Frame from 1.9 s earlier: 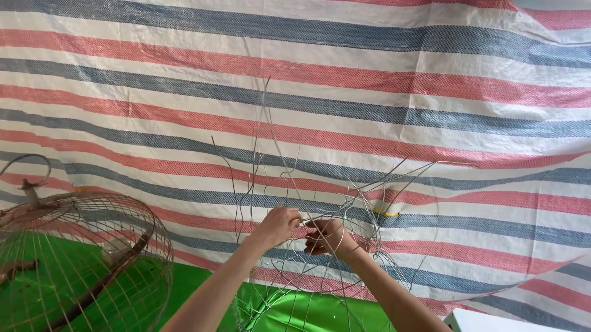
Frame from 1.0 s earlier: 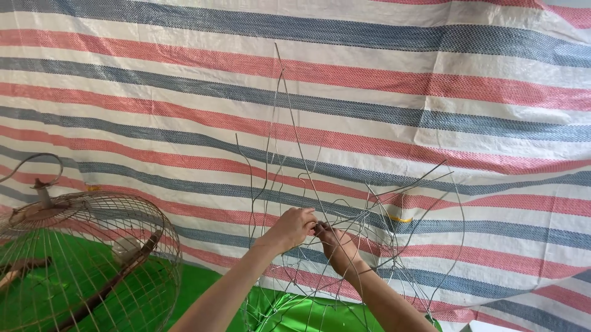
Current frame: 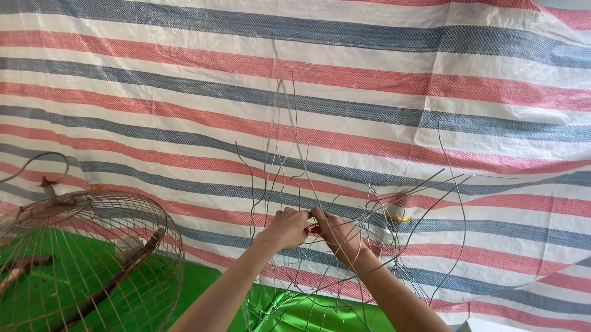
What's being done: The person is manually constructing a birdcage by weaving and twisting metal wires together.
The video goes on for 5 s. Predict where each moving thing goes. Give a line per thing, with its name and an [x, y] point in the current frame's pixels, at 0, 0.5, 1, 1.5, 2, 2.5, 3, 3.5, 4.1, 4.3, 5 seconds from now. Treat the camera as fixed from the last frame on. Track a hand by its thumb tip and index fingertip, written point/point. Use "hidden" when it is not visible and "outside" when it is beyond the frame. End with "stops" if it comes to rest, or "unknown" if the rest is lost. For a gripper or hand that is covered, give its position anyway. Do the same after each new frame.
unfinished silver wire birdcage frame: [330, 262] [328, 262] [328, 261] [326, 260] [323, 257] [323, 257] [331, 261] [346, 289] [338, 302] [330, 297] [341, 302]
left hand: [304, 232]/[304, 230] [302, 231]/[304, 227] [299, 231]/[302, 228] [300, 230]/[302, 226] [298, 227]/[302, 220] [300, 226]/[304, 219] [314, 215]/[316, 211] [327, 223]/[324, 249] [262, 284]/[238, 263] [248, 281]/[245, 274] [278, 289]/[283, 284]
right hand: [310, 232]/[312, 218] [314, 231]/[314, 226] [311, 227]/[318, 228] [306, 227]/[310, 227] [306, 224]/[312, 227] [313, 224]/[314, 228] [319, 233]/[315, 211] [412, 295]/[376, 271] [384, 253]/[411, 233] [378, 253]/[390, 233] [378, 259]/[394, 240]

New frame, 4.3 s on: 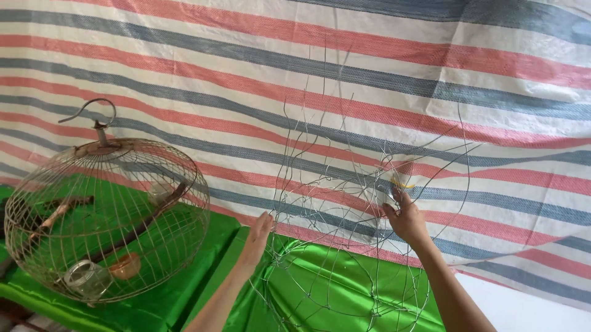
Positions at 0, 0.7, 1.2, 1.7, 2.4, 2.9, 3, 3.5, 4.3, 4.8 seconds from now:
unfinished silver wire birdcage frame: [337, 235] [345, 243] [344, 247] [343, 249] [340, 248] [339, 243] [340, 239] [342, 231] stops
left hand: [272, 214]/[266, 214] [297, 221]/[300, 217] [316, 227]/[315, 224] [304, 217]/[302, 214] [299, 210]/[299, 217] [300, 213]/[300, 219] [299, 215]/[299, 219] [295, 230]/[298, 237] [288, 228]/[294, 230] [294, 208]/[294, 199]
right hand: [380, 203]/[392, 189] [380, 210]/[395, 196] [389, 214]/[415, 194] [389, 222]/[410, 204] [371, 236]/[373, 229] [322, 226]/[314, 217] [312, 223]/[305, 214] [306, 211]/[303, 213] [316, 219]/[314, 216] [322, 201]/[315, 203]

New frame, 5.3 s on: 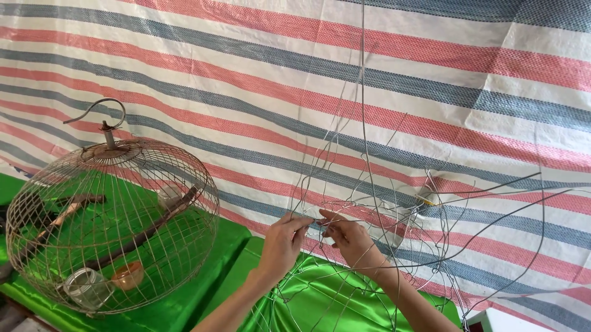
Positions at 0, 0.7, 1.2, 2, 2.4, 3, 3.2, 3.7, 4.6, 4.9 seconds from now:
unfinished silver wire birdcage frame: [365, 258] [366, 259] [366, 259] [363, 260] [362, 259] [363, 260] [363, 259] [368, 272] [360, 280] [355, 274]
left hand: [304, 229]/[313, 220] [309, 232]/[317, 221] [323, 233]/[317, 222] [313, 230]/[313, 231] [315, 231]/[316, 235] [316, 228]/[317, 232] [316, 226]/[317, 227] [331, 238]/[323, 219] [259, 271]/[262, 259] [259, 278]/[265, 272]
right hand: [328, 229]/[320, 214] [327, 229]/[315, 212] [330, 236]/[314, 207] [333, 229]/[314, 205] [334, 224]/[313, 202] [332, 228]/[312, 203] [329, 226]/[314, 197] [402, 260]/[382, 233] [410, 233]/[414, 213] [408, 231]/[413, 213]

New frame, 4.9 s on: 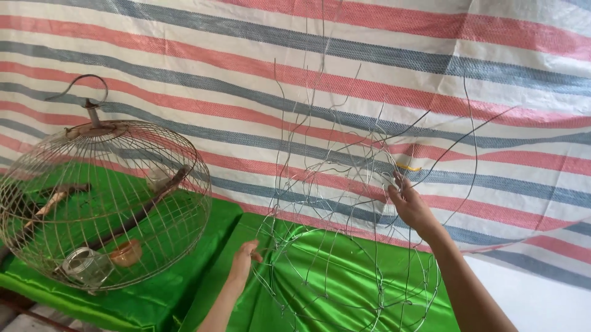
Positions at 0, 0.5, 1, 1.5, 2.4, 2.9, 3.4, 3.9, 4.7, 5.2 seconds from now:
left hand: [254, 246]/[259, 241] [257, 244]/[263, 248] [253, 241]/[257, 248] [257, 242]/[256, 256] [248, 250]/[257, 252] [246, 252]/[253, 253] [247, 253]/[252, 257] [254, 254]/[249, 260] [250, 250]/[252, 260] [249, 249]/[255, 254]
right hand: [388, 187]/[393, 172] [450, 223]/[456, 207] [264, 265]/[268, 257] [266, 252]/[268, 254] [284, 252]/[274, 250] [279, 252]/[271, 250] [256, 273]/[245, 254] [261, 278]/[256, 258] [252, 270]/[253, 254] [258, 256]/[251, 262]

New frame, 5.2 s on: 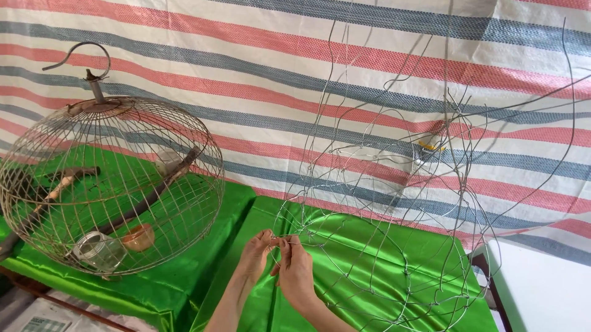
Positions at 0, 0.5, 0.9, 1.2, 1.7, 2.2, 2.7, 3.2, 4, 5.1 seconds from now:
unfinished silver wire birdcage frame: [381, 212] [379, 210] [377, 210] [377, 213] [371, 211] [369, 215] [368, 212] [370, 210] [375, 212] [400, 221]
left hand: [272, 234]/[277, 240] [272, 230]/[274, 241] [272, 234]/[280, 235] [266, 234]/[277, 238] [266, 249]/[271, 241] [270, 259]/[274, 251] [271, 259]/[277, 252] [272, 262]/[279, 255] [271, 268]/[277, 260] [532, 197]/[542, 207]
right hand: [283, 242]/[276, 248] [283, 235]/[277, 243] [280, 238]/[277, 242] [278, 294]/[296, 256] [553, 288]/[540, 274] [486, 216]/[500, 193] [472, 206]/[482, 188] [465, 189]/[471, 160] [476, 188]/[460, 171] [466, 196]/[454, 180]

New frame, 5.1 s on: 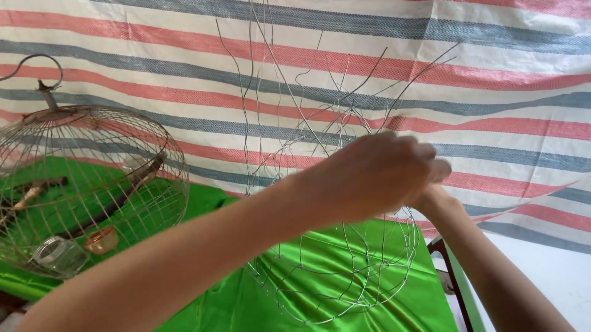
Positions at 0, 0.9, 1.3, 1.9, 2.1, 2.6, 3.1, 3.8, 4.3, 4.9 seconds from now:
left hand: [404, 170]/[411, 178] [386, 136]/[383, 140] [385, 138]/[384, 143] [384, 139]/[381, 145] [383, 140]/[377, 149] [373, 156]/[363, 163] [371, 159]/[359, 164] [371, 166]/[359, 167] [370, 157]/[366, 165] [369, 160]/[369, 165]
right hand: [391, 179]/[381, 166] [399, 198]/[395, 175] [394, 209]/[398, 202] [408, 212]/[403, 189] [411, 212]/[402, 188] [412, 211]/[402, 188] [407, 203]/[401, 189] [405, 190]/[396, 179] [400, 184]/[398, 167] [375, 193]/[375, 185]

